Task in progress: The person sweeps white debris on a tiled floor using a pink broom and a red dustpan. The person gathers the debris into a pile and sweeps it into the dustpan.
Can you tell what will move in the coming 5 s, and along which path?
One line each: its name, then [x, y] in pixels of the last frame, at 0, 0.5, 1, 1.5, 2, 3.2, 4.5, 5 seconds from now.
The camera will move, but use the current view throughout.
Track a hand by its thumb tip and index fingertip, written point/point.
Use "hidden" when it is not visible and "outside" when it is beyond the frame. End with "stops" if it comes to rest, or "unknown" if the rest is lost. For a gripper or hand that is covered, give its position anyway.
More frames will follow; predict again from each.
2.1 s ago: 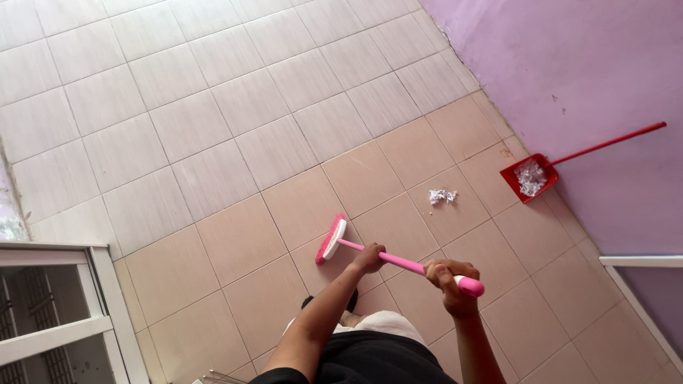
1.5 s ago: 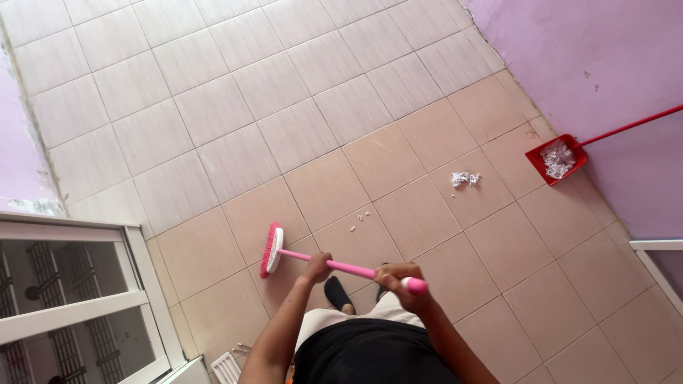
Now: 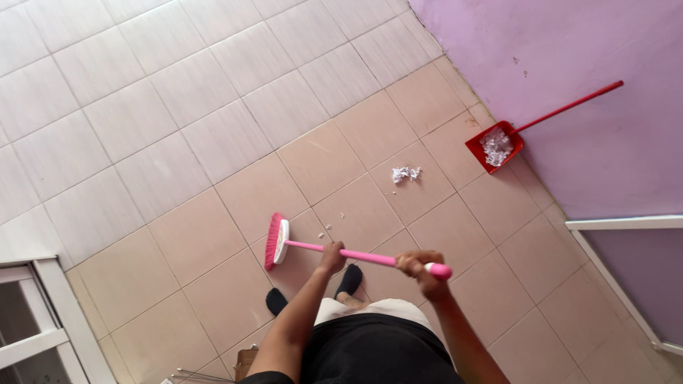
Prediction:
pink broom: [353, 255] [430, 232] [348, 258] [385, 252] [379, 250] [472, 205] [445, 224] [401, 231]
left hand: [348, 248]/[347, 247] [417, 230]/[415, 230] [343, 257]/[339, 259] [383, 245]/[381, 244] [375, 251]/[366, 248] [444, 211]/[440, 212] [424, 226]/[418, 225] [387, 233]/[383, 234]
right hand: [409, 262]/[412, 277] [511, 242]/[512, 260] [413, 259]/[413, 272] [435, 280]/[440, 291] [483, 284]/[487, 301] [600, 205]/[600, 221] [565, 240]/[557, 254] [482, 231]/[479, 244]

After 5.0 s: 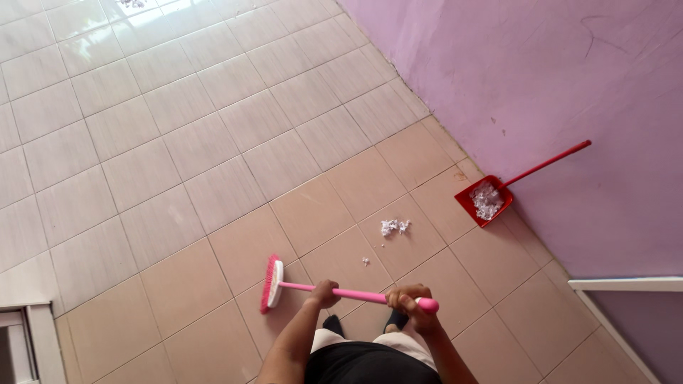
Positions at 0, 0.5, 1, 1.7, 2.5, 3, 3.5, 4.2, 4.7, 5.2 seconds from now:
pink broom: [346, 293] [439, 273] [432, 265] [500, 246] [435, 264] [479, 262] [442, 249] [553, 235] [521, 218] [537, 204]
pile of white paper scraps: [394, 227] [394, 227] [394, 227] [394, 227] [394, 227] [434, 208] [432, 209] [480, 196] [488, 200] [488, 200]
left hand: [344, 293]/[341, 294] [429, 274]/[424, 273] [417, 266]/[413, 268] [482, 249]/[472, 249] [425, 272]/[419, 269] [468, 271]/[462, 265] [426, 260]/[420, 257] [523, 251]/[517, 247] [486, 235]/[479, 231] [503, 217]/[502, 216]
right hand: [404, 297]/[406, 311] [498, 279]/[503, 294] [513, 250]/[520, 266] [601, 265]/[603, 271] [512, 272]/[512, 288] [563, 290]/[564, 309] [534, 253]/[534, 270] [682, 239]/[681, 253] [648, 209]/[649, 222] [632, 196]/[636, 208]

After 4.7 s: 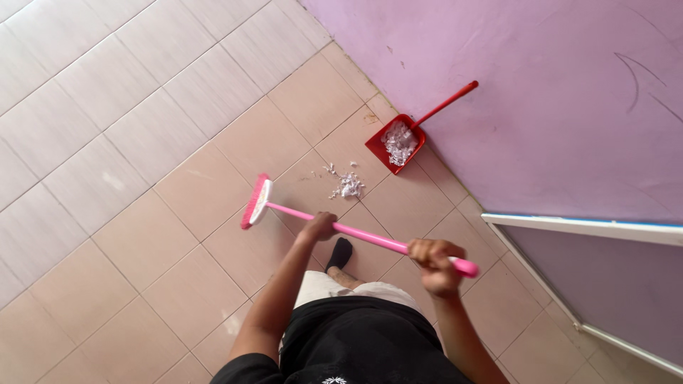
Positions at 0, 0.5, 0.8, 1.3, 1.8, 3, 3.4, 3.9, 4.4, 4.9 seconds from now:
pink broom: [348, 231] [368, 210] [403, 204] [337, 201] [401, 213] [371, 258] [324, 259] [381, 207] [424, 177] [393, 162]
pile of white paper scraps: [348, 186] [348, 186] [358, 179] [352, 177] [353, 185] [344, 191] [347, 185] [347, 185] [360, 169] [359, 153]
left hand: [341, 230]/[335, 226] [362, 206]/[360, 204] [392, 202]/[389, 201] [327, 199]/[326, 195] [393, 207]/[391, 205] [376, 237]/[369, 238] [322, 245]/[317, 246] [379, 204]/[374, 203] [404, 184]/[402, 185] [378, 168]/[375, 167]
right hand: [436, 253]/[440, 265] [425, 232]/[430, 246] [487, 232]/[487, 248] [390, 225]/[393, 237] [464, 246]/[460, 261] [426, 323]/[425, 337] [412, 283]/[406, 295] [441, 206]/[445, 223] [549, 156]/[544, 179] [472, 158]/[474, 170]

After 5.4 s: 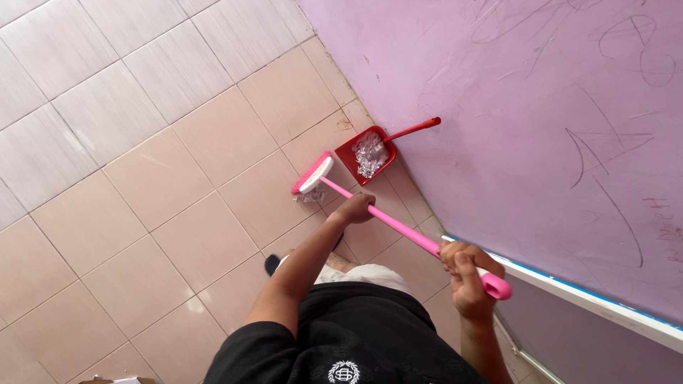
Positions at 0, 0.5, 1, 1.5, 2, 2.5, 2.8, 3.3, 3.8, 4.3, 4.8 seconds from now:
pink broom: [382, 215] [310, 237] [361, 255] [341, 250] [384, 215] [427, 194] [397, 198] [426, 184] [430, 201] [397, 215] [460, 187]
pile of white paper scraps: [312, 195] [315, 198] [315, 198] [315, 198] [327, 191] [359, 177] [357, 177] [363, 168] [370, 168] [374, 171] [385, 156]
left hand: [375, 211]/[370, 210] [312, 226]/[300, 225] [364, 238]/[356, 234] [332, 232]/[328, 230] [373, 199]/[366, 202] [411, 186]/[404, 188] [381, 193]/[373, 196] [406, 174]/[398, 179] [412, 191]/[403, 193] [381, 204]/[373, 204] [437, 175]/[428, 176]
right hand: [461, 256]/[459, 272] [370, 270]/[374, 284] [410, 323]/[412, 333] [429, 290]/[429, 305] [466, 230]/[470, 239] [543, 216]/[545, 230] [510, 200]/[514, 211] [520, 207]/[523, 211] [568, 244]/[569, 255] [488, 239]/[487, 242] [575, 237]/[571, 236]

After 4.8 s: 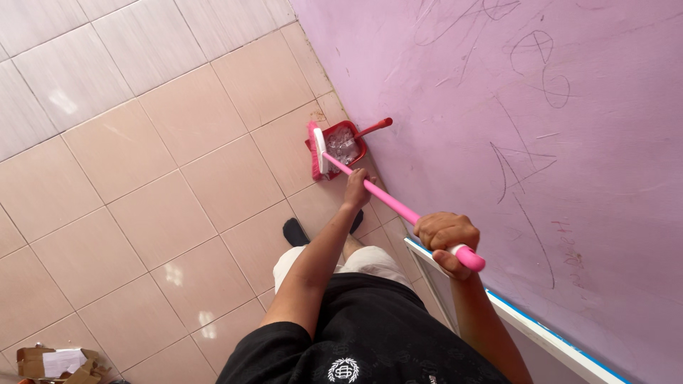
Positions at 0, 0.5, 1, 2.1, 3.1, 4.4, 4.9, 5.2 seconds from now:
pink broom: [378, 192] [362, 203] [362, 191] [369, 193] [376, 178] [288, 224] [310, 214] [278, 200]
left hand: [376, 178]/[367, 178] [356, 194]/[349, 192] [361, 178]/[353, 179] [363, 185]/[358, 189] [366, 172]/[363, 174] [309, 208]/[303, 208] [336, 193]/[331, 194] [293, 191]/[288, 190]
right hand: [435, 256]/[442, 255] [462, 264]/[465, 271] [415, 249]/[422, 249] [447, 203]/[450, 217] [463, 180]/[466, 195] [321, 262]/[330, 276] [321, 311]/[333, 327] [349, 236]/[358, 251]

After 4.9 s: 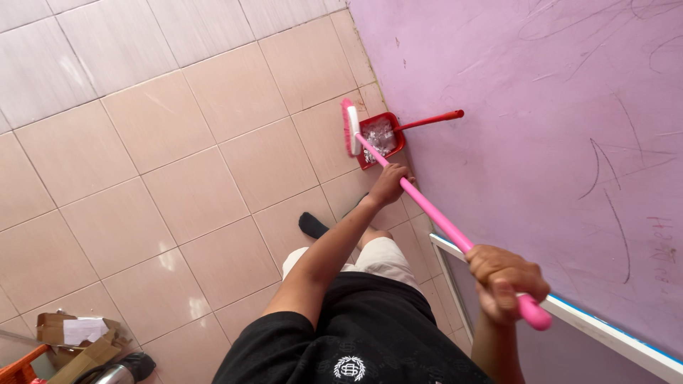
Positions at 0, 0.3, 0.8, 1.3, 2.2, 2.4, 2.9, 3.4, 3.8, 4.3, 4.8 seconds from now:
pink broom: [416, 195] [374, 180] [348, 147] [316, 103] [247, 37] outside outside outside outside outside outside
left hand: [414, 180]/[407, 181] [365, 175]/[360, 174] [344, 144]/[337, 143] [326, 123]/[322, 118] [278, 65]/[275, 63] [261, 36]/[257, 35] outside outside outside outside outside
right hand: [498, 278]/[500, 294] [497, 213]/[499, 228] [411, 171]/[412, 182] [384, 91]/[385, 125] outside/[265, 29] outside outside outside outside outside outside

